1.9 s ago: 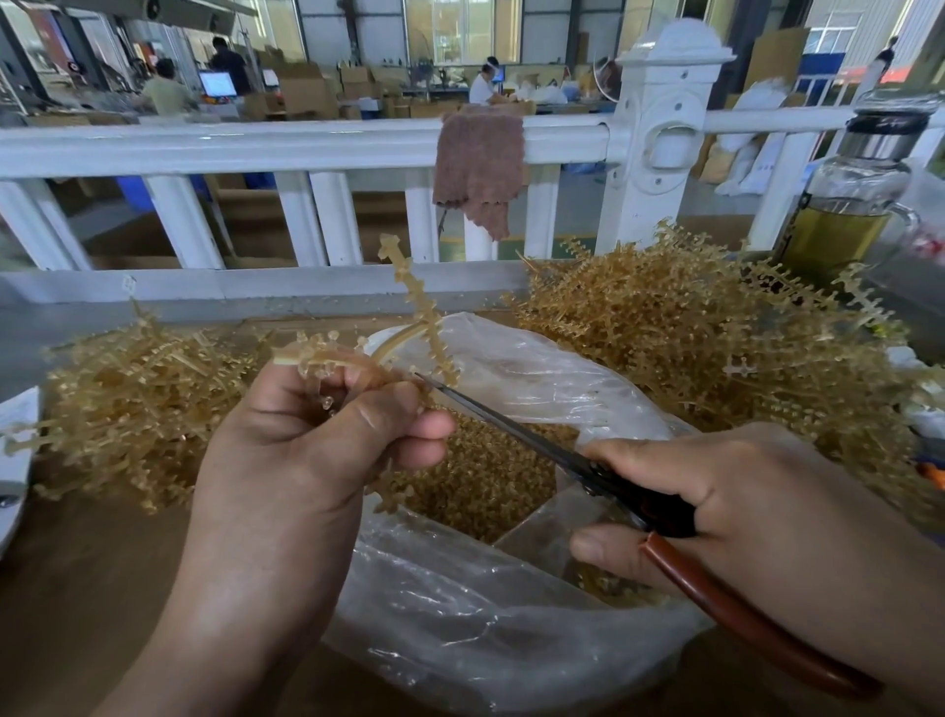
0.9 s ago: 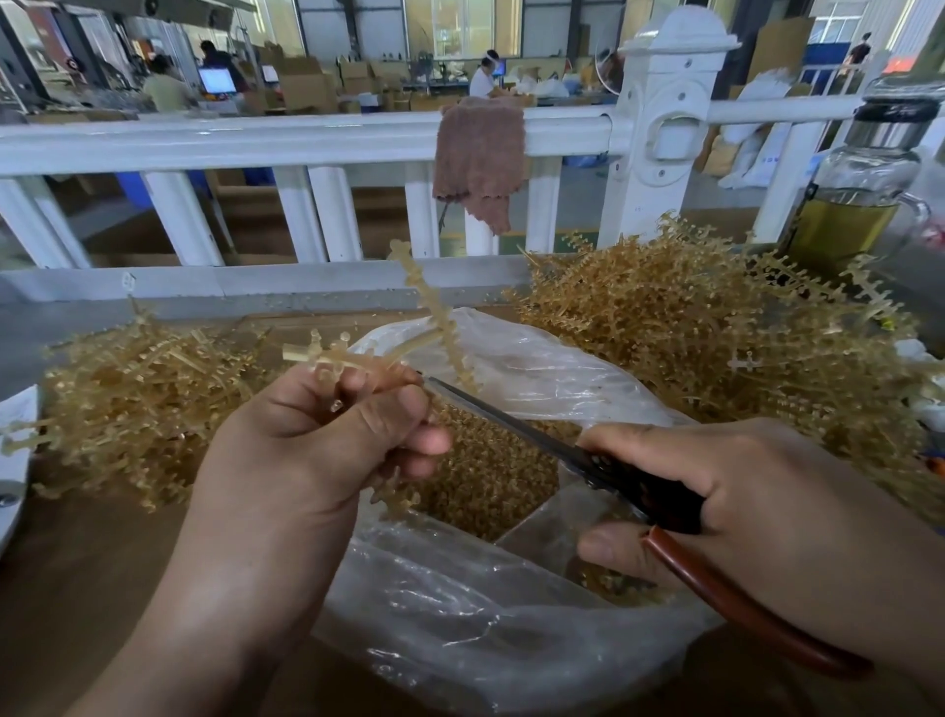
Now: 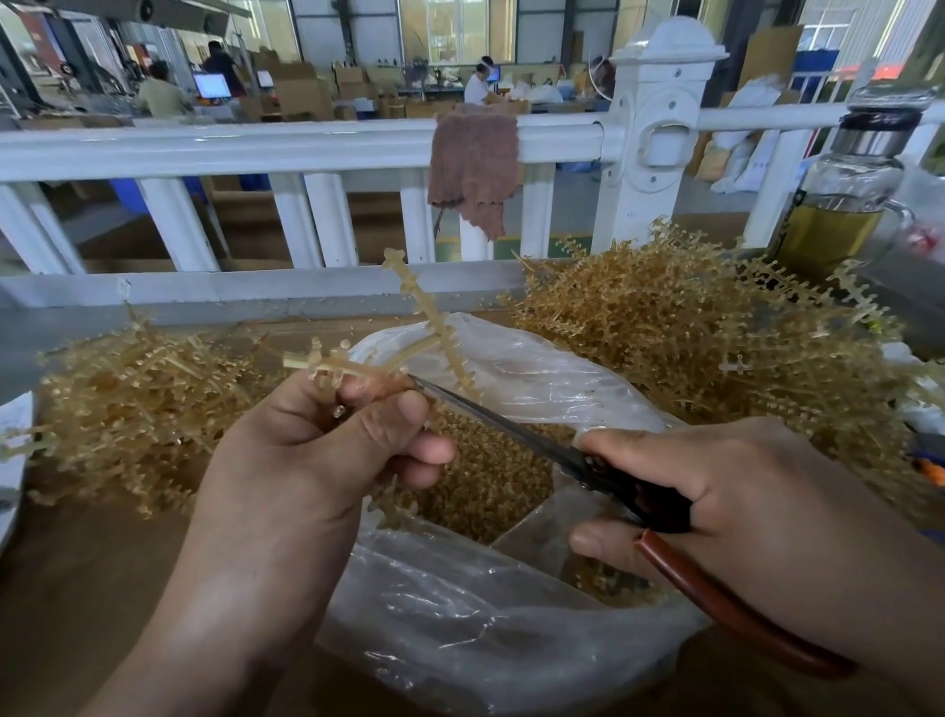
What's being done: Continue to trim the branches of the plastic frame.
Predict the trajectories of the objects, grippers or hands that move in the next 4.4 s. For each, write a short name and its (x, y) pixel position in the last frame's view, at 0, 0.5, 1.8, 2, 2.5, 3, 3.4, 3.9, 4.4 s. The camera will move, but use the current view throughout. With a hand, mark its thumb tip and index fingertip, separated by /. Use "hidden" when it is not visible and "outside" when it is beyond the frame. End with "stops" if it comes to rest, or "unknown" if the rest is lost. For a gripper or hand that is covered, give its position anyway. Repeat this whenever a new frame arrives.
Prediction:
scissors with red-brown handles: (614, 482) (614, 484) (653, 485) (614, 491) (613, 484) stops
amber branched plastic frame: (409, 350) (417, 358) (422, 393) (433, 402) (433, 396) (437, 403) (441, 403) stops
left hand: (430, 396)/(403, 392) (440, 406)/(434, 421) (450, 447)/(425, 437) (471, 435)/(445, 438) (428, 412)/(413, 399) (433, 394)/(422, 397) (443, 396)/(428, 391) (455, 408)/(430, 405) (440, 405)/(434, 398)
right hand: (573, 550)/(562, 436) (579, 570)/(540, 446) (626, 558)/(566, 471) (571, 556)/(561, 477) (575, 551)/(556, 468) (577, 553)/(562, 442) (579, 536)/(567, 457) (574, 527)/(571, 463) (575, 528)/(571, 435)

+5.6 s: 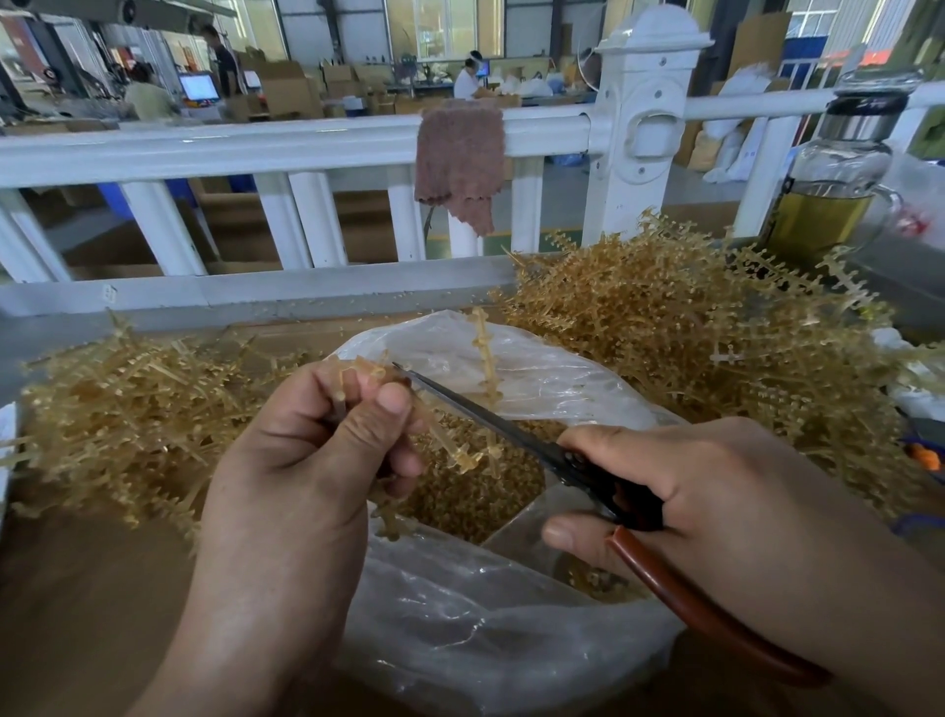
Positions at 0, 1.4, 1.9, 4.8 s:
amber branched plastic frame: (430, 412) (431, 420) (447, 425) hidden
left hand: (410, 389)/(400, 408) (386, 391)/(379, 400) (412, 405)/(399, 413) unknown

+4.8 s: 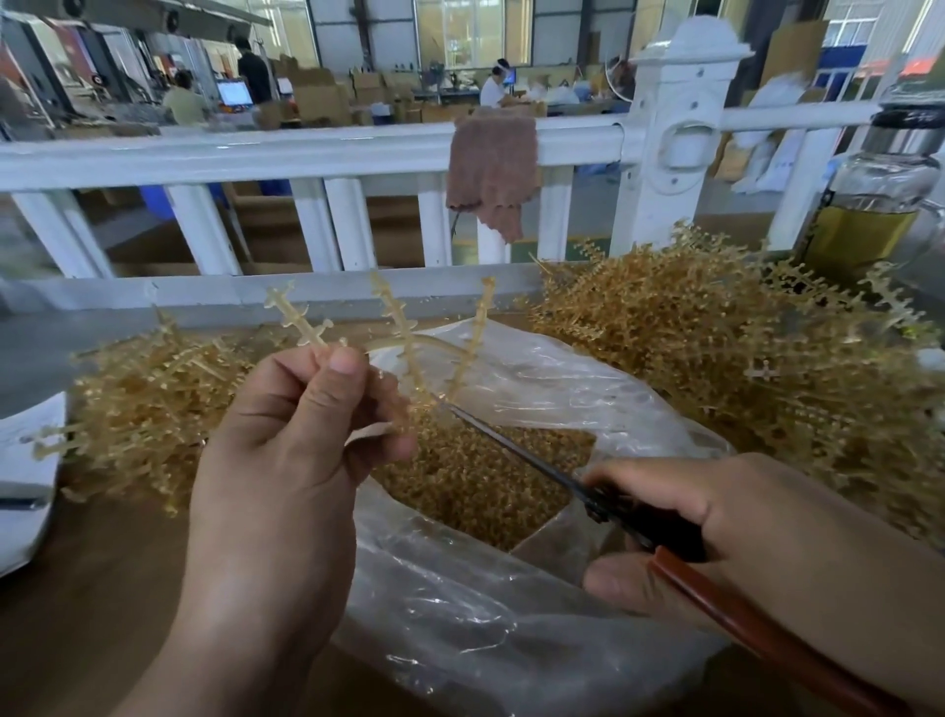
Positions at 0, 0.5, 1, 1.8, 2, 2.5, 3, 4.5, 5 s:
amber branched plastic frame: hidden hidden hidden (409, 338) (421, 335) (423, 334) (422, 337) (453, 350) (447, 352)

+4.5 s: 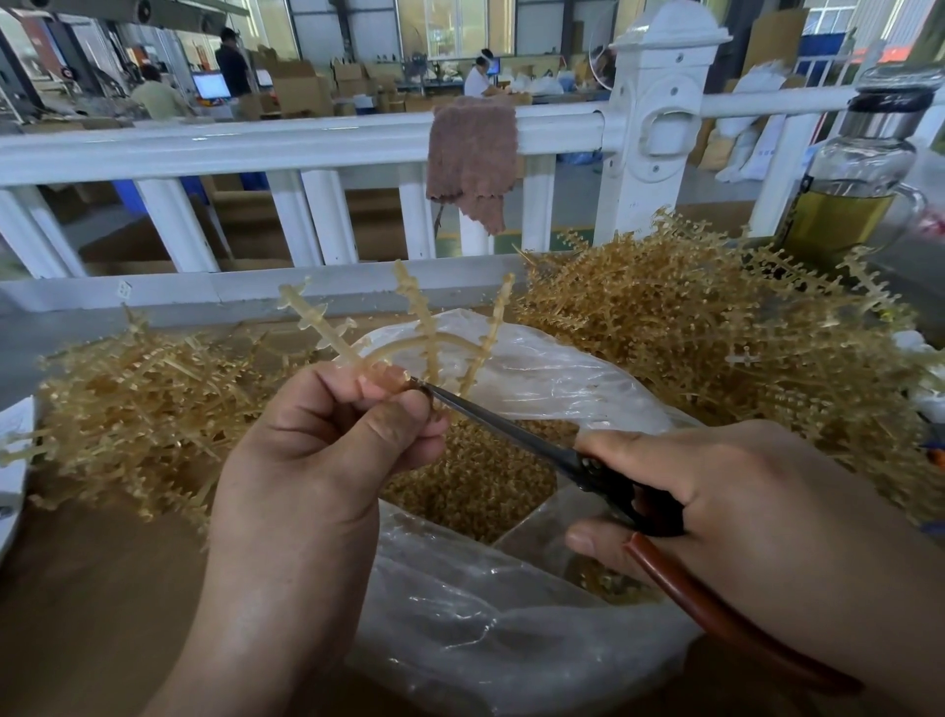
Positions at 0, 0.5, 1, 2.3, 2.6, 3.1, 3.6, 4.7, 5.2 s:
amber branched plastic frame: (425, 343) (419, 345) (405, 349) (425, 350) (425, 355) (435, 358) (451, 360) (436, 389) (445, 383)
left hand: (443, 406)/(398, 401) (420, 413)/(395, 410) (387, 387)/(391, 386) (440, 400)/(401, 416) (386, 382)/(387, 408) (398, 384)/(414, 415) (411, 392)/(423, 411) (380, 385)/(376, 406) (401, 380)/(397, 399)
right hand: (570, 540)/(572, 434) (585, 554)/(565, 452) (581, 536)/(573, 415) (556, 533)/(567, 449) (555, 539)/(558, 453) (561, 541)/(567, 441) (575, 526)/(569, 449) (560, 532)/(556, 432) (577, 542)/(564, 430)

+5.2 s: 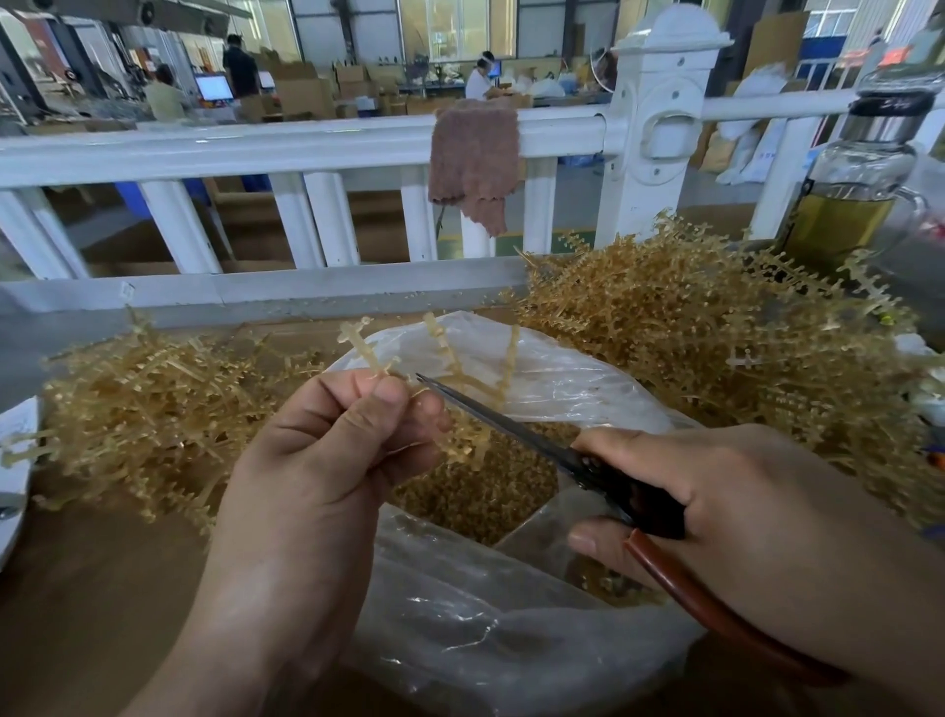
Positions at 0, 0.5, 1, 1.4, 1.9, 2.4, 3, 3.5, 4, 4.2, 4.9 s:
scissors with red-brown handles: (611, 485) (606, 488) (600, 484) (597, 481) (596, 480) (602, 484) (601, 487) (594, 490) (598, 484) (599, 481) (588, 487)
amber branched plastic frame: (447, 384) (444, 408) (442, 410) (439, 421) (459, 426) (466, 429) (467, 430) (469, 453) (467, 455) (467, 445) (457, 422)
left hand: (404, 382)/(399, 401) (397, 388)/(398, 413) (392, 391)/(387, 406) (393, 384)/(393, 402) (405, 388)/(405, 402) (417, 397)/(422, 395) (415, 400)/(420, 412) (416, 384)/(439, 416) (410, 400)/(403, 386) (393, 392)/(393, 394) (396, 387)/(406, 406)
right hand: (578, 543)/(565, 432) (568, 543)/(575, 477) (565, 538)/(565, 476) (562, 532)/(559, 466) (551, 523)/(559, 471) (566, 523)/(557, 468) (556, 536)/(567, 451) (555, 545)/(565, 483) (562, 543)/(554, 434) (567, 542)/(557, 413) (563, 554)/(550, 427)

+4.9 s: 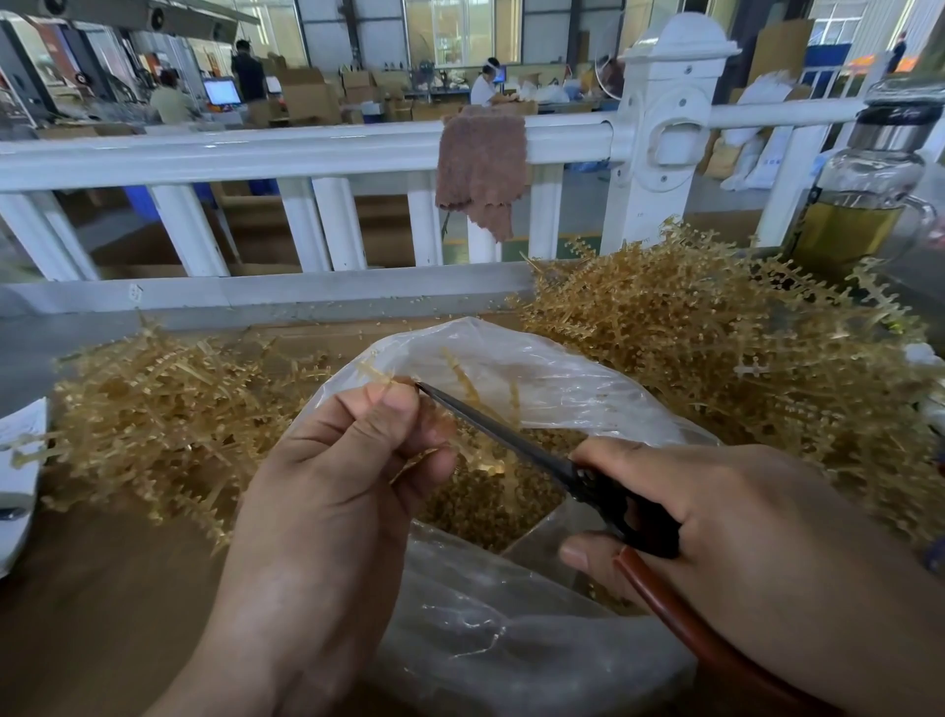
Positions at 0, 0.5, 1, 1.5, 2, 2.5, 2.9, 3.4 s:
amber branched plastic frame: (470, 429) (473, 421) (486, 430) (491, 431) (494, 453) (495, 456) (494, 461) (505, 467)
left hand: (408, 392)/(418, 412) (406, 390)/(422, 404) (426, 408)/(429, 424) (425, 408)/(432, 432) (419, 404)/(425, 420) (391, 384)/(428, 404) (391, 382)/(426, 412) (408, 390)/(445, 418)
right hand: (579, 564)/(562, 434) (566, 559)/(563, 438) (573, 538)/(574, 485) (577, 539)/(570, 492) (564, 553)/(562, 482) (568, 551)/(562, 471) (568, 555)/(560, 434) (580, 559)/(553, 460)

